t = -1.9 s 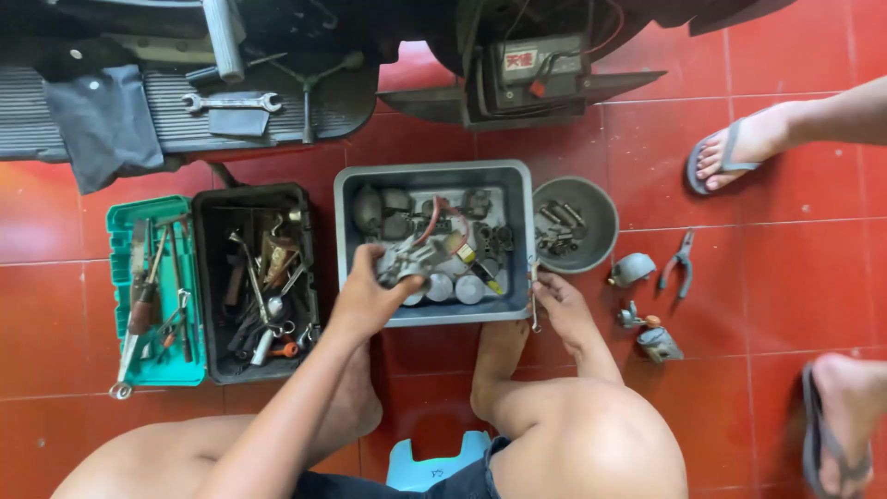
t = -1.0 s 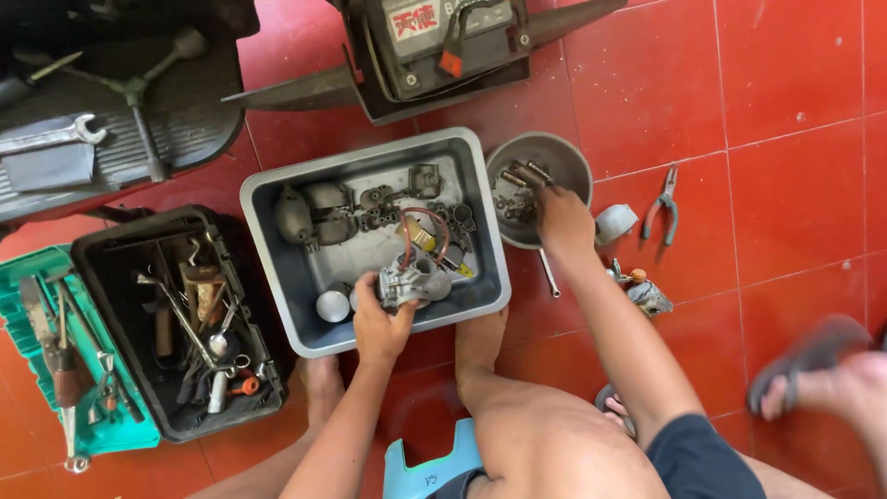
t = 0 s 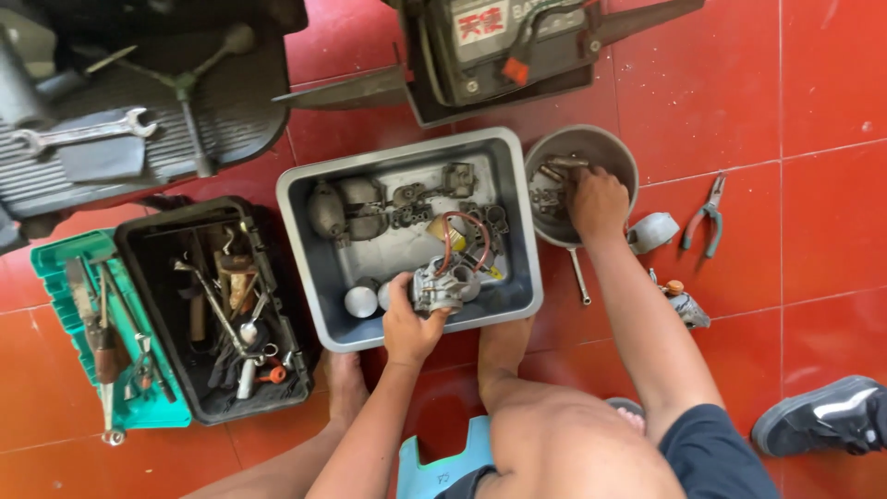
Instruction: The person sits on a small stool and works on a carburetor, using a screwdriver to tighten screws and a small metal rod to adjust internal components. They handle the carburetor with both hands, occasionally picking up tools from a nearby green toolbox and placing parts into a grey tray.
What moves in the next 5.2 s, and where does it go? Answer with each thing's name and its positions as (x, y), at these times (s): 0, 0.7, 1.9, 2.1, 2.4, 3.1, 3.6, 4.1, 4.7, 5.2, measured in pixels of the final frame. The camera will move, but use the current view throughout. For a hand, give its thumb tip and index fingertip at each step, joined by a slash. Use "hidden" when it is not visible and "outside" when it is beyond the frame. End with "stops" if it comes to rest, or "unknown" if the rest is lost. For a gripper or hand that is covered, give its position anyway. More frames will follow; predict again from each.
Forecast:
silver carburetor with red hose: (443, 288) (344, 459) outside outside outside outside outside outside outside outside
left hand: (451, 306)/(409, 275) outside/(256, 391) outside outside outside/(193, 462) outside outside outside/(184, 494) outside outside/(265, 492)
right hand: (573, 186)/(580, 184) outside outside outside outside outside outside outside outside outside

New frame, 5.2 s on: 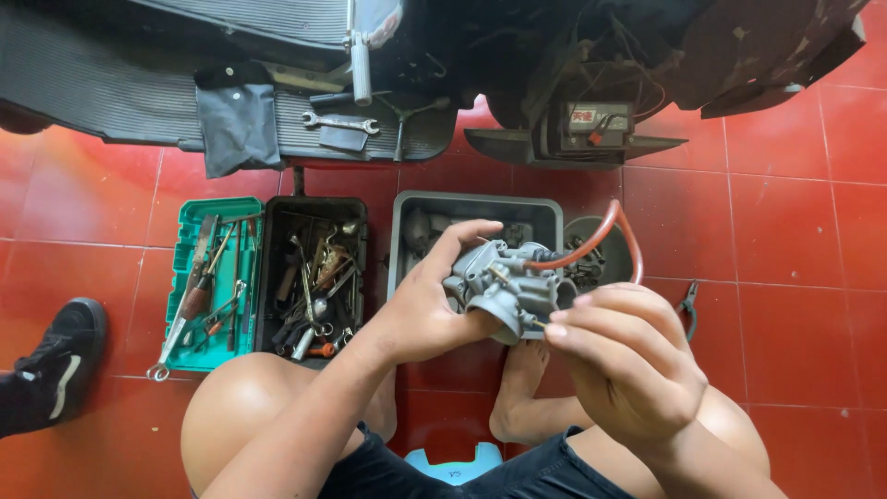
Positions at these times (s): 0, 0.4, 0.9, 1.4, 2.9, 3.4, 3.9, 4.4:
silver carburetor with red hose: (504, 287) (488, 288) (492, 296) (494, 300) (441, 247) (427, 266) (456, 272) (472, 280)
thin metal rod bit: (542, 326) (605, 377) (536, 373) (543, 378) (537, 291) (538, 282) (565, 281) (601, 284)
left hand: (509, 319)/(500, 228) (498, 297)/(493, 222) (501, 304)/(496, 231) (500, 316)/(496, 238) (428, 233)/(460, 221) (438, 259)/(519, 248) (460, 263)/(437, 213) (451, 277)/(458, 216)
right hand: (563, 334)/(553, 333) (616, 396)/(641, 407) (575, 396)/(581, 381) (546, 395)/(563, 392) (558, 295)/(553, 287) (549, 292)/(551, 281) (577, 292)/(585, 279) (605, 297)/(627, 292)

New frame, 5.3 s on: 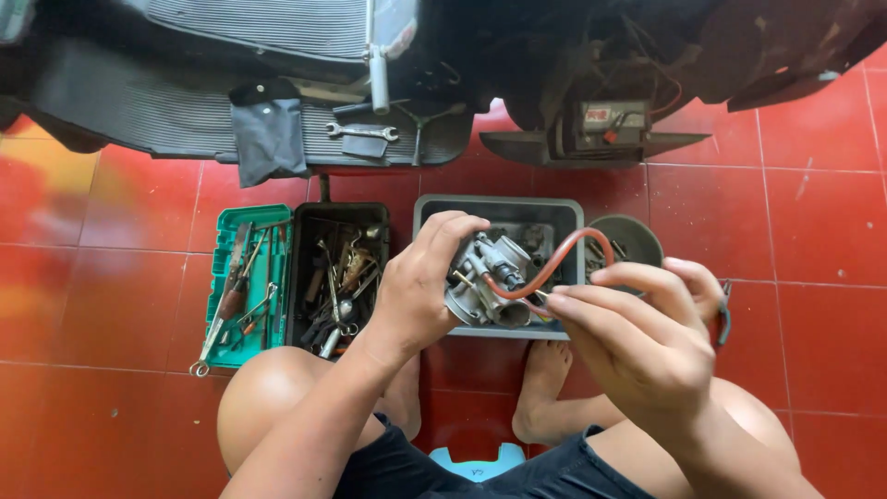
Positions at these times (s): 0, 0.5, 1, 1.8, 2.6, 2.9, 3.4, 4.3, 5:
silver carburetor with red hose: (489, 280) (496, 282) (472, 297) (439, 360) (478, 261) (477, 286) (493, 304) (508, 316) (507, 305)
thin metal rod bit: (545, 295) (542, 295) (537, 317) hidden hidden hidden hidden hidden hidden
left hand: (487, 279)/(484, 225) (497, 282)/(485, 230) (473, 291)/(458, 312) (472, 375)/(423, 378) (491, 268)/(487, 236) (487, 290)/(482, 258) (494, 305)/(485, 282) (509, 316)/(502, 294) (501, 306)/(492, 282)
right hand: (566, 304)/(554, 307) (552, 287)/(561, 304) (543, 348)/(539, 330) (532, 397)/(529, 391) (614, 280)/(609, 264) (691, 243)/(674, 243) (619, 265)/(616, 258) (606, 289)/(608, 286) (631, 262)/(633, 258)

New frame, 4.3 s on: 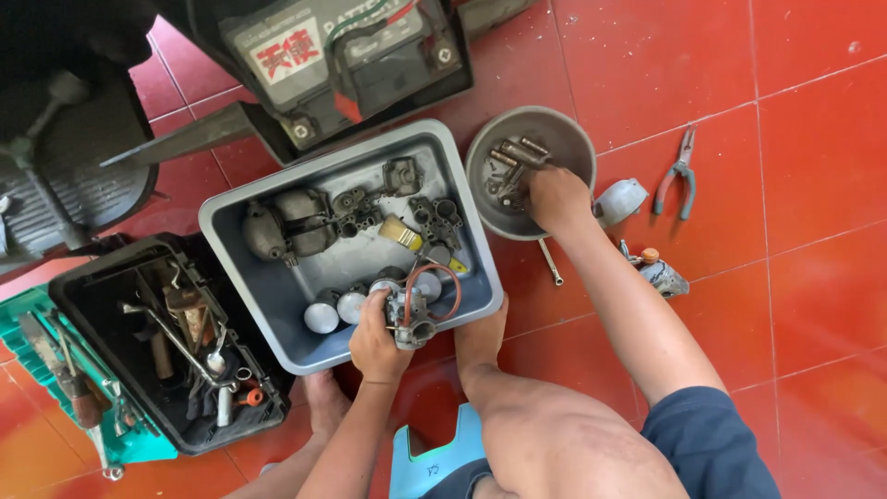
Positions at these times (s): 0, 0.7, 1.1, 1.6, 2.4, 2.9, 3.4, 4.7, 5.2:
silver carburetor with red hose: (406, 313) (393, 315) outside outside outside outside outside outside outside
tapered screwdriver bit: hidden (542, 206) (577, 473) outside outside outside outside outside outside
left hand: (408, 310)/(388, 288) (387, 316)/(360, 297) (298, 462)/(222, 483) unknown
right hand: (531, 201)/(532, 194) (532, 221)/(536, 204) (603, 498)/(609, 472) outside outside outside outside outside outside

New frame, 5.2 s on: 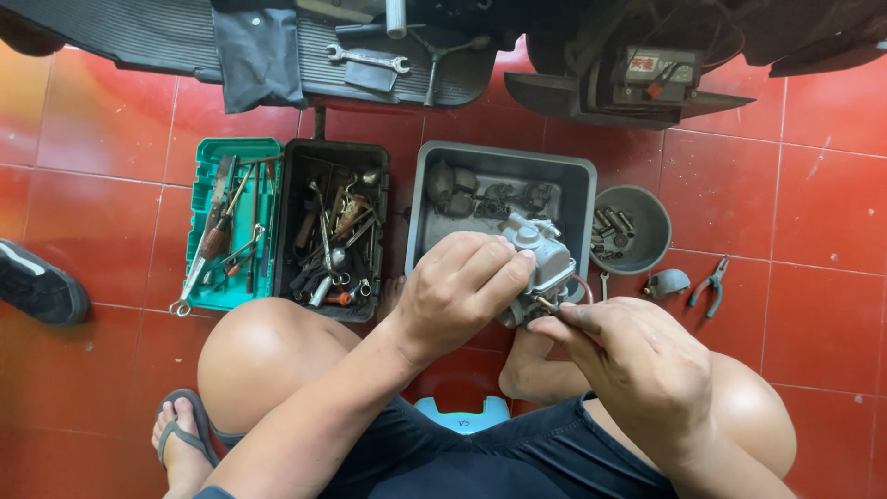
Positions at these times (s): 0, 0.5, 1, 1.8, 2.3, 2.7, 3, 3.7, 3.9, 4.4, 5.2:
silver carburetor with red hose: (538, 269) (527, 274) (495, 308) (488, 269) (507, 276) (528, 264) (562, 257) (593, 211) stops
tapered screwdriver bit: (550, 306) (537, 293) (573, 294) hidden hidden hidden hidden hidden hidden hidden hidden
slim screwdriver bit: hidden hidden hidden hidden hidden hidden hidden (632, 213) (612, 208) (602, 210) (608, 219)
left hand: (518, 251)/(525, 261) (510, 240)/(508, 259) (476, 297)/(491, 276) (480, 273)/(473, 251) (504, 275)/(487, 257) (532, 268)/(516, 244) (563, 256)/(552, 230) (587, 217)/(585, 193) (585, 218)/(591, 190) (585, 219)/(586, 192) (589, 216)/(594, 201)
right hand: (538, 332)/(572, 318) (541, 311)/(552, 308) (593, 296)/(592, 288) (624, 252)/(619, 247) (624, 237)/(619, 237) (621, 242)/(618, 242) (618, 245)/(615, 240) (641, 221)/(639, 218) (630, 220)/(623, 213) (602, 218)/(608, 205) (611, 220)/(614, 220)

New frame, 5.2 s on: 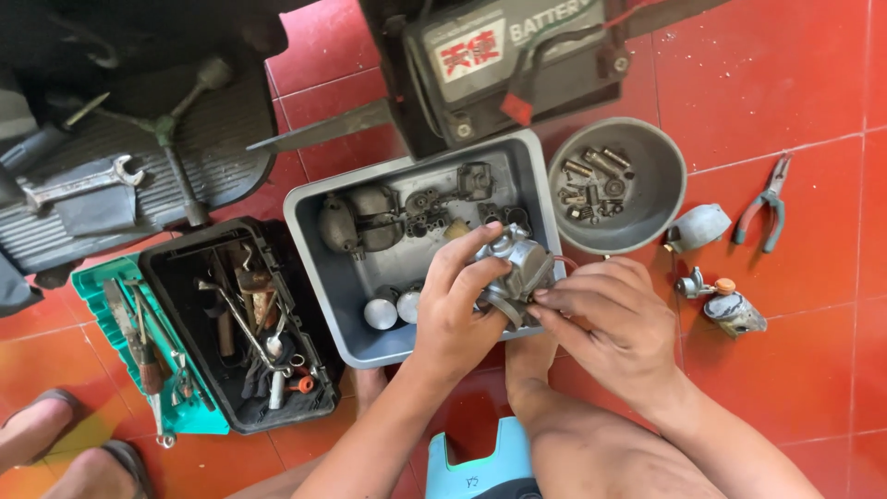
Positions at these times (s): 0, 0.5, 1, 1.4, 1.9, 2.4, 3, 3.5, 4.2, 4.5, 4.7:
silver carburetor with red hose: (513, 274) (501, 278) (437, 332) outside outside (191, 482) outside outside outside outside outside
slim screwdriver bit: (531, 301) (615, 278) hidden hidden hidden hidden hidden hidden hidden hidden hidden
left hand: (514, 272)/(506, 266) (504, 280)/(469, 264) (447, 342)/(388, 305) outside outside (220, 472)/(90, 494) outside outside outside outside outside
right hand: (536, 301)/(539, 302) (604, 285)/(593, 255) (564, 277)/(559, 256) (599, 254)/(610, 223) (459, 323)/(466, 316) (448, 292)/(447, 284) (515, 260)/(517, 224) (512, 249)/(513, 236) (474, 281)/(487, 266) (515, 281)/(518, 268) (525, 286)/(519, 272)

